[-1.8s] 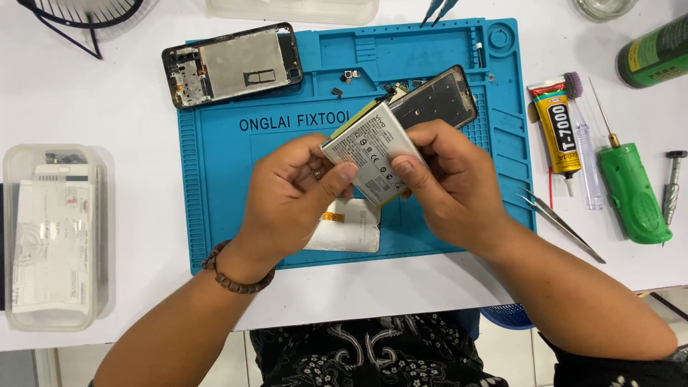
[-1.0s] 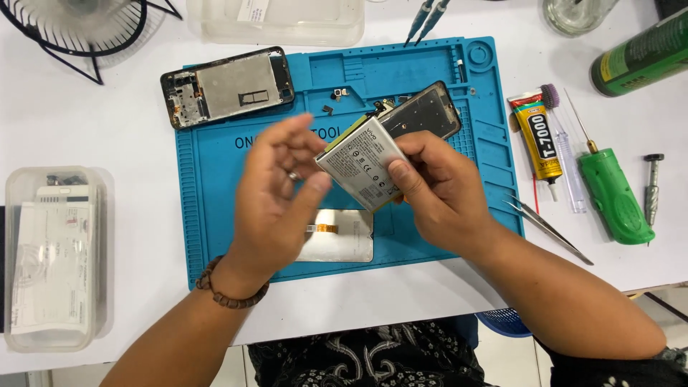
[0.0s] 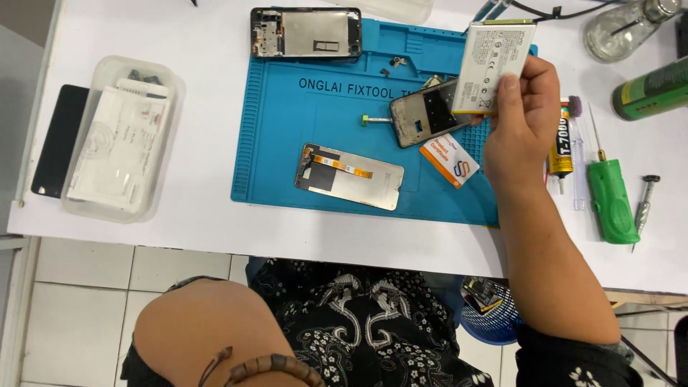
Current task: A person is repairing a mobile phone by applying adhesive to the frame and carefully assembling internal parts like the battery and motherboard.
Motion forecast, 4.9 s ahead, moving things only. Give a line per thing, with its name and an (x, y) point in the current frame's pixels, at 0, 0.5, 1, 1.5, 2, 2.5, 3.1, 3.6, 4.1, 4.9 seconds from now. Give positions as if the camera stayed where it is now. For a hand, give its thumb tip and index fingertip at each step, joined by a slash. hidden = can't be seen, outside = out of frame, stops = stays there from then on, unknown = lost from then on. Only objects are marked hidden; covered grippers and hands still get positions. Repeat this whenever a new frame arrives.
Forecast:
silver phone battery: (492, 69) (546, 79) (523, 94) (509, 92) (519, 99) stops
black phone mid-frame: (432, 112) (432, 112) (456, 109) (379, 66) (294, 82) (349, 104) (387, 102) (467, 77) (523, 70) (427, 94)
silver screwdriver with green cap: (378, 120) (378, 120) (378, 120) (378, 120) (377, 124) (487, 73) (480, 93) stops
razor blade: hidden hidden hidden hidden (284, 10) (329, 40) (355, 90) (370, 120) (381, 90) (399, 40)
right hand: (508, 77)/(504, 67) (570, 84)/(566, 81) (540, 98)/(546, 81) (518, 103)/(533, 91) (399, 126)/(387, 117) (486, 89)/(493, 73) (380, 150)/(393, 81) (485, 108)/(449, 62) (542, 94)/(503, 44) (435, 138)/(426, 89)

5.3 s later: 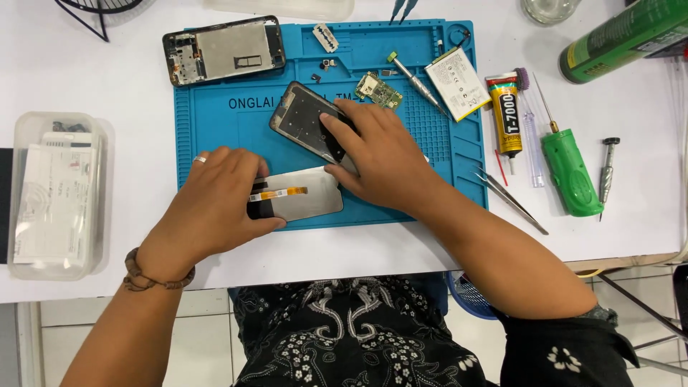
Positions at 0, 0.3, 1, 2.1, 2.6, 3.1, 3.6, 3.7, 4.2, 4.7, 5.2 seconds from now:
black phone mid-frame: (317, 126) (325, 113) (329, 140) (319, 171) (289, 173) (304, 175) (332, 180) (334, 172) (314, 176) (312, 172) (334, 171)
phone screen with orange flex cable: (292, 196) (283, 193) (210, 145) (202, 156) stops
yellow T-7000 glue tube: (506, 115) (506, 115) (506, 115) (504, 110) (552, 97) (464, 162) (358, 189) (364, 181) (336, 204) (320, 201) (414, 221)
small white glue cap: (512, 167) (512, 167) (512, 167) hidden hidden hidden hidden hidden hidden hidden (348, 228)
left hand: (282, 227)/(264, 182) (266, 219)/(264, 175) (221, 177)/(175, 140) (283, 205)/(278, 137) (271, 194)/(261, 131) (282, 192)/(275, 143) (311, 213)/(298, 145) (313, 217)/(279, 126) (290, 204)/(289, 146) (237, 202)/(220, 148) (320, 255)/(317, 221)
right hand: (327, 170)/(323, 117) (331, 156)/(336, 103) (352, 174)/(327, 126) (496, 129)/(529, 113) (550, 121)/(569, 94) (463, 193)/(455, 156) (345, 221)/(348, 187) (344, 220)/(344, 177) (338, 215)/(347, 192) (334, 211)/(338, 184) (413, 233)/(378, 202)

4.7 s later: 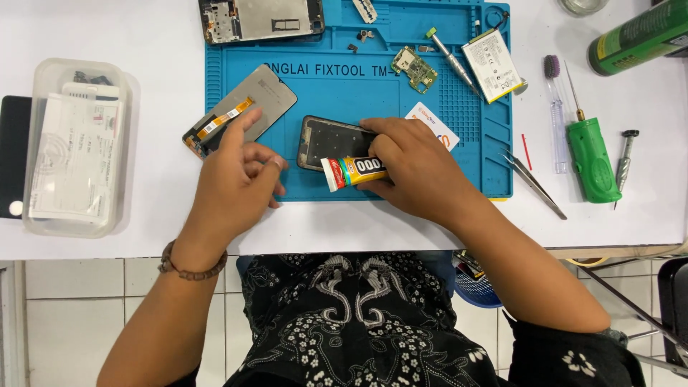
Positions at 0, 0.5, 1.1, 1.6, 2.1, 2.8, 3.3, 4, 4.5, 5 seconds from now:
black phone mid-frame: (342, 145) (365, 145) stops
yellow T-7000 glue tube: (358, 170) (480, 181) (436, 213) (439, 207) (457, 200) (489, 188) (482, 186) (438, 169) (433, 170) (411, 181)
small white glue cap: hidden (391, 194) (377, 198) (368, 201) (384, 191) (337, 71) (334, 87) stops
green rotary tool with metal needle: (592, 160) (592, 160) (592, 160) (592, 160) (592, 160) (592, 160) (592, 160) (594, 153) (593, 192) (510, 205)
left hand: (274, 167)/(258, 111) (361, 221)/(360, 187) (365, 199)/(368, 224) (362, 173)/(349, 221) (379, 171)/(377, 201) (345, 77)/(338, 70) (362, 95)/(357, 83) (423, 182)/(427, 173) (408, 180)/(426, 173) (400, 193)/(408, 178)
right hand: (365, 184)/(373, 156) (469, 198)/(424, 171) (390, 227)/(393, 203) (398, 219)/(397, 200) (415, 217)/(415, 200) (460, 197)/(454, 176) (442, 194)/(446, 165) (581, 161)/(619, 140) (578, 208)/(600, 177) (493, 216)/(506, 182)

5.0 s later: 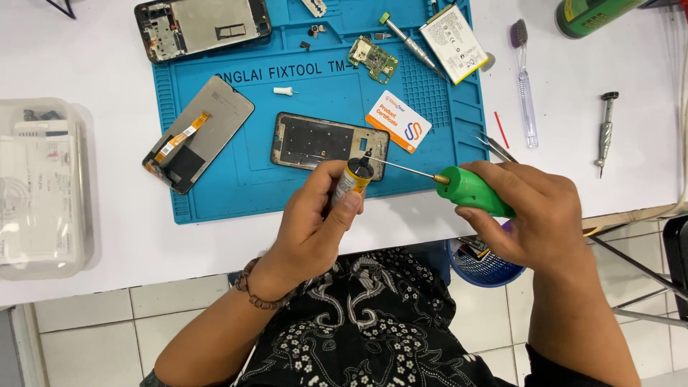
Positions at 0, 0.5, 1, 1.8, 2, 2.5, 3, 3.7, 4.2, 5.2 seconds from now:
yellow T-7000 glue tube: (350, 188) (342, 186) (335, 183) (338, 186) (338, 189) (338, 193) (342, 204) (334, 198) (337, 197) (330, 222)
green rotary tool with metal needle: (476, 192) (471, 188) (459, 186) (449, 189) (452, 187) (454, 184) (454, 186) (449, 186) (446, 186) (444, 190)
left hand: (352, 197)/(365, 179) (350, 194)/(356, 174) (346, 189)/(341, 167) (332, 192)/(355, 190) (331, 192)/(356, 191) (349, 203)/(350, 184) (337, 197)/(360, 195) (350, 205)/(350, 174) (333, 197)/(361, 172) (319, 189)/(364, 196)
right hand: (459, 206)/(468, 169) (453, 201)/(465, 165) (440, 200)/(455, 163) (434, 207)/(443, 168) (435, 203)/(446, 165) (437, 201)/(449, 162) (439, 203)/(448, 164) (433, 202)/(443, 165) (430, 204)/(439, 163) (427, 200)/(434, 167)

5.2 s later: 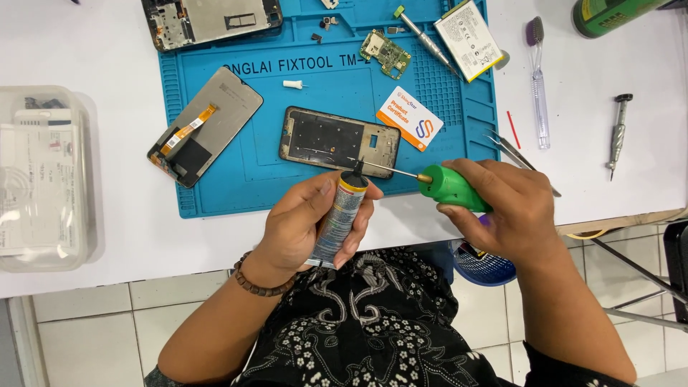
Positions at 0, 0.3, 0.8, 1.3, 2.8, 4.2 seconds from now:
yellow T-7000 glue tube: (340, 218) (339, 217) (344, 218) (399, 194) (497, 108) (497, 108)
green rotary tool with metal needle: (458, 189) (460, 188) (468, 183) (619, 144) (603, 133) (597, 135)
green phone motherboard: (386, 54) (386, 54) (386, 54) (386, 54) (394, 60) (374, 90)
left hand: (330, 185)/(376, 193) (329, 184)/(375, 193) (335, 191)/(378, 197) (423, 204)/(410, 180) (375, 67)/(384, 37) (353, 118)/(353, 96)
right hand: (439, 199)/(447, 165) (439, 199)/(446, 166) (449, 198)/(458, 162) (598, 147)/(632, 133) (587, 128)/(622, 116) (391, 111)/(390, 87)

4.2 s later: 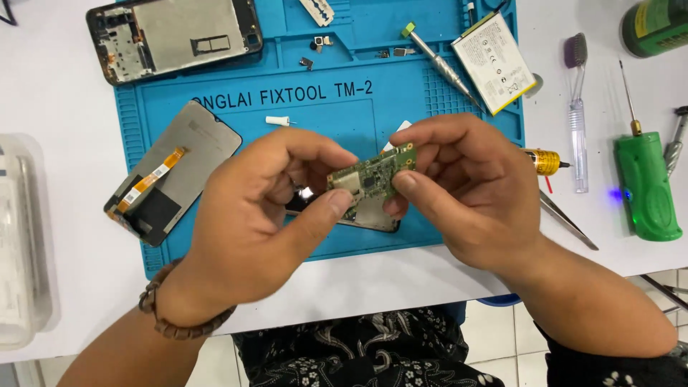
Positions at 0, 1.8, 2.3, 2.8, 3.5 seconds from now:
green phone motherboard: (372, 177) (406, 148) (403, 154) (392, 178) (386, 180)
right hand: (397, 173)/(396, 142) (412, 163)/(412, 133) (414, 164)/(412, 134) (421, 183)/(419, 183) (411, 202)/(420, 189)

